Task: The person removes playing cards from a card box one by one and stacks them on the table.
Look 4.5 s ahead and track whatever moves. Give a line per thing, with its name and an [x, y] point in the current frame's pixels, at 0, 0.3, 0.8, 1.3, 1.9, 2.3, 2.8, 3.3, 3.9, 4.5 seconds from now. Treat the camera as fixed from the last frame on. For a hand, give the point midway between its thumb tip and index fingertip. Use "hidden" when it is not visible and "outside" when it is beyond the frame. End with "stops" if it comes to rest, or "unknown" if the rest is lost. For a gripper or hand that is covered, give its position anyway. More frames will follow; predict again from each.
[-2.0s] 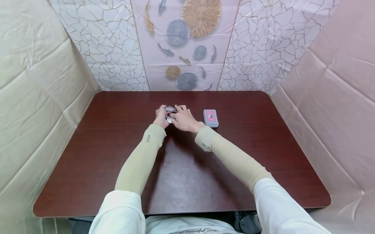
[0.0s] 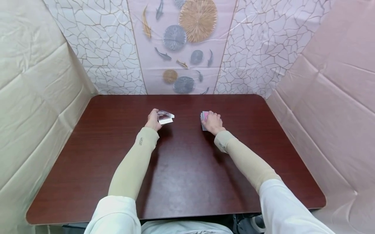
pink-backed playing card: hidden hidden hidden hidden hidden hidden hidden [173, 120] [191, 114] [207, 118]
right hand: [210, 118] [209, 118] [207, 118] [206, 118] [175, 119] [173, 119] [173, 123] [175, 123] [195, 116] [209, 119]

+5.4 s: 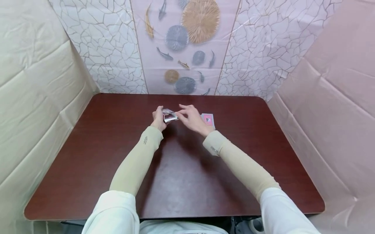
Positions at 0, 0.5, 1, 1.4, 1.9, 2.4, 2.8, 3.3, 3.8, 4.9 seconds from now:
pink-backed playing card: hidden hidden [171, 118] [173, 121] [204, 114] [206, 117] stops
left hand: [166, 107] [168, 108] [163, 109] [161, 111] [158, 111] [158, 111] [158, 111] [158, 111] [157, 110] [160, 108]
right hand: [181, 113] [173, 120] [174, 122] [178, 124] [207, 115] [209, 119] [208, 121] [209, 122] [207, 114] [207, 117]

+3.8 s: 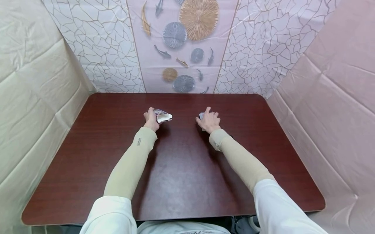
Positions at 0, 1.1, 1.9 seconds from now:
playing card box: [162, 116] [162, 114] [176, 120]
left hand: [156, 110] [158, 107] [178, 113]
right hand: [206, 113] [206, 116] [214, 111]

